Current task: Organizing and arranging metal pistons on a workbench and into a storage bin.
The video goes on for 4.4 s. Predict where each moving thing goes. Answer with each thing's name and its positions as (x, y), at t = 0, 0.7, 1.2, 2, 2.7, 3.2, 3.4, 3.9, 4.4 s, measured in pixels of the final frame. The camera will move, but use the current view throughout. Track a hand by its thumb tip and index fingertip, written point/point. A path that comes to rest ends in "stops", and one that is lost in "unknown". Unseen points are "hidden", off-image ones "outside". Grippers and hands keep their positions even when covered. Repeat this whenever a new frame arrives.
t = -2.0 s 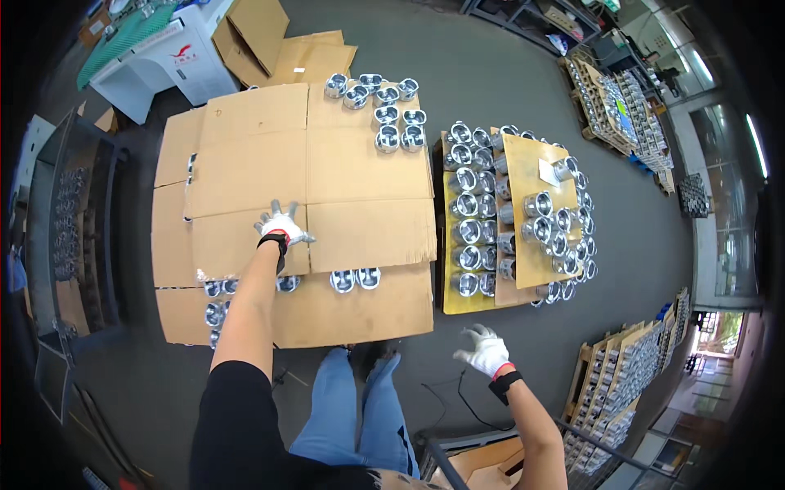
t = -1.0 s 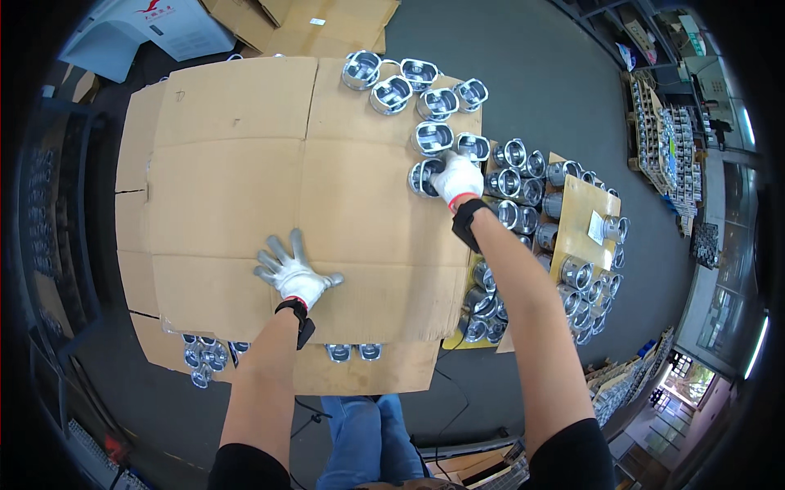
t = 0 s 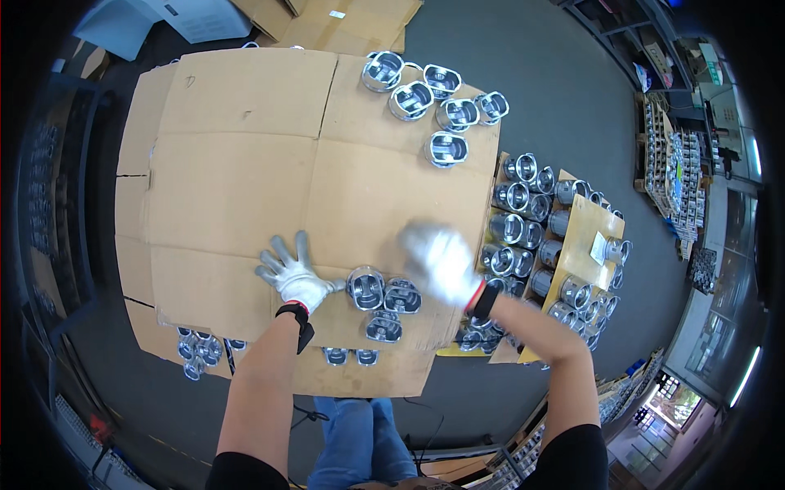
bunch of three metal pistons: (439, 121) (433, 131) (382, 228) stops
bunch of three metal pistons: (439, 86) (439, 86) (439, 86) (418, 89) (405, 85) (437, 160) (499, 280) (430, 458) (419, 466)
right hand: (415, 266)/(406, 235) (432, 139)/(426, 117) (392, 239)/(379, 223) (403, 119)/(403, 114) (410, 94)/(401, 62) (437, 163)/(436, 142) (495, 292)/(510, 269) (425, 462)/(434, 447) (407, 469)/(416, 456)

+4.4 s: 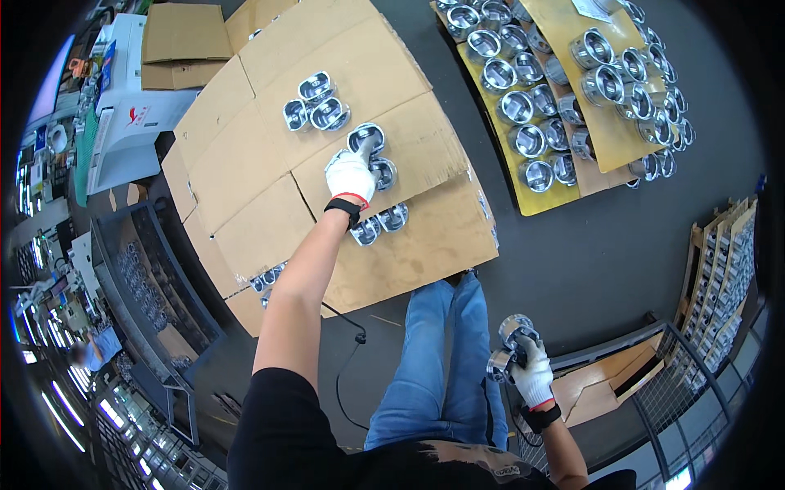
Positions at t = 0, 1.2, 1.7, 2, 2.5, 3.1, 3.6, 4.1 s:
bunch of three metal pistons: (365, 160) (341, 464) (268, 452) (206, 425) (141, 363) (80, 249) (76, 148) (77, 128)
bunch of three metal pistons: (513, 347) (459, 267) (317, 325) (260, 309) (189, 283) (261, 281) (126, 196) (84, 157)
left hand: (373, 171)/(372, 141) (345, 459)/(342, 457) (273, 450)/(271, 445) (211, 424)/(211, 418) (147, 362)/(144, 356) (86, 249)/(87, 237) (80, 147)/(82, 138) (86, 126)/(86, 116)
right hand: (511, 360)/(518, 338) (452, 282)/(451, 275) (319, 335)/(314, 316) (270, 304)/(262, 305) (189, 288)/(191, 276) (260, 269)/(267, 261) (129, 201)/(131, 186) (85, 162)/(86, 149)

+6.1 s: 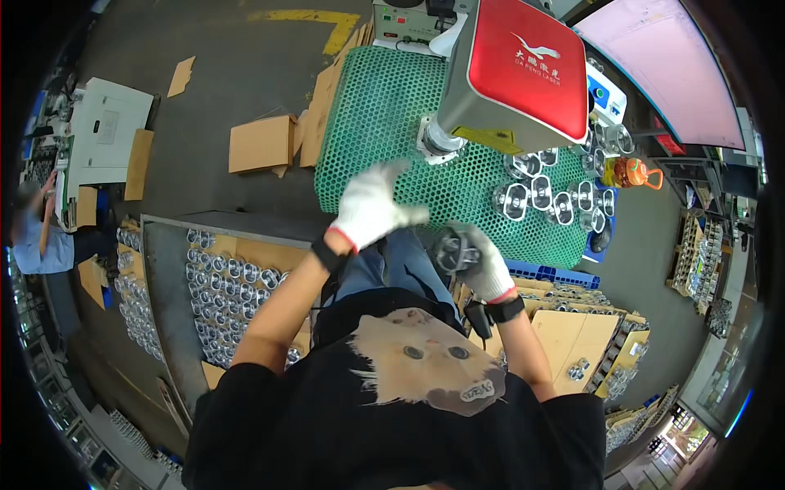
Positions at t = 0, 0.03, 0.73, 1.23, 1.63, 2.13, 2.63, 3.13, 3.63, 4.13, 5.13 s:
silver metal piston: (442, 137) (442, 137) (332, 207) (267, 253) (323, 212) (359, 220) (357, 193) (387, 94) stops
silver metal piston: (456, 251) (463, 250) (436, 134) (437, 126) (444, 132) (444, 132) (444, 132) (444, 132) (444, 132) (444, 132) (441, 126)
silver metal piston: (512, 201) (512, 201) (512, 201) (512, 201) (512, 201) (512, 201) (512, 201) (512, 201) (507, 204) (320, 225) (489, 221)
left hand: (423, 215)/(409, 168) (421, 196)/(407, 147) (345, 220)/(321, 184) (286, 258)/(259, 232) (344, 224)/(310, 165) (384, 242)/(347, 168) (329, 240)/(306, 208) (332, 230)/(317, 207) (367, 221)/(362, 192) (346, 259)/(300, 193) (457, 139)/(455, 121)
right hand: (476, 231)/(451, 223) (488, 229)/(460, 225) (428, 153)/(437, 113) (426, 127)/(440, 105) (442, 216)/(464, 186) (402, 260)/(397, 231) (363, 190)/(362, 185) (393, 232)/(389, 219) (499, 218)/(506, 215) (363, 206)/(331, 202) (496, 213)/(491, 203)

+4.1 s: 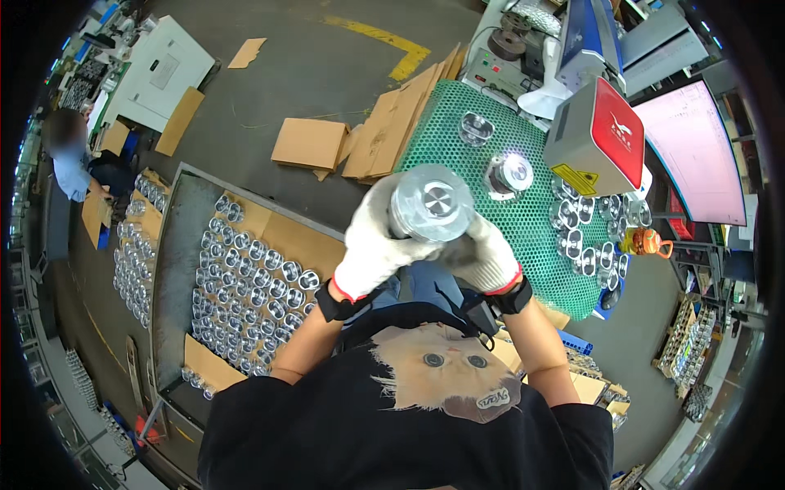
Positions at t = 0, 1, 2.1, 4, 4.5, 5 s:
silver metal piston: (513, 173) (503, 167) (323, 235) (456, 148) stops
silver metal piston: (432, 206) (531, 257) (500, 165) (511, 171) stops
silver metal piston: (570, 243) (570, 243) (570, 243) (572, 238) (484, 256) (410, 202)
left hand: (441, 244)/(407, 177) (512, 182)/(512, 166) (337, 247)/(315, 222) (427, 204)/(425, 201) (413, 261)/(401, 215) (414, 230)/(390, 178)
right hand: (473, 201)/(432, 193) (537, 250)/(531, 243) (487, 165)/(500, 154) (560, 237)/(569, 237) (492, 246)/(480, 245) (448, 212)/(429, 210)

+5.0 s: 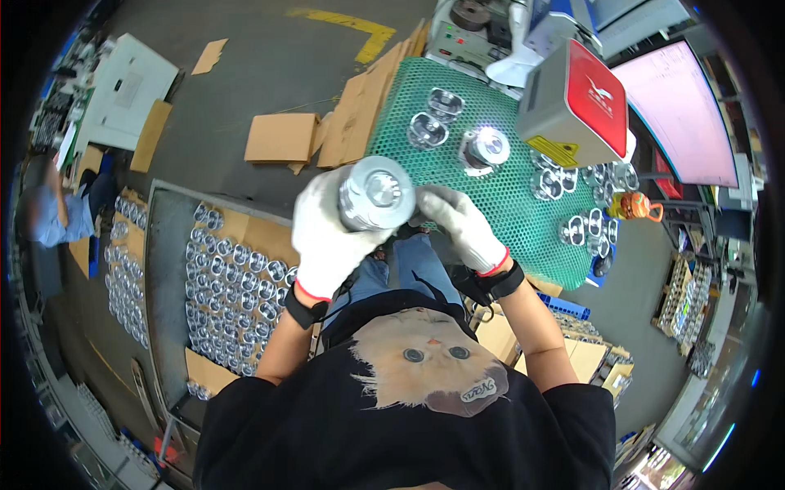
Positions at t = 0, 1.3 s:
silver metal piston: (487, 147) (365, 157)
silver metal piston: (377, 195) (481, 146)
left hand: (388, 221)/(357, 170) (372, 167)/(356, 140)
right hand: (421, 199)/(403, 198) (463, 166)/(483, 130)

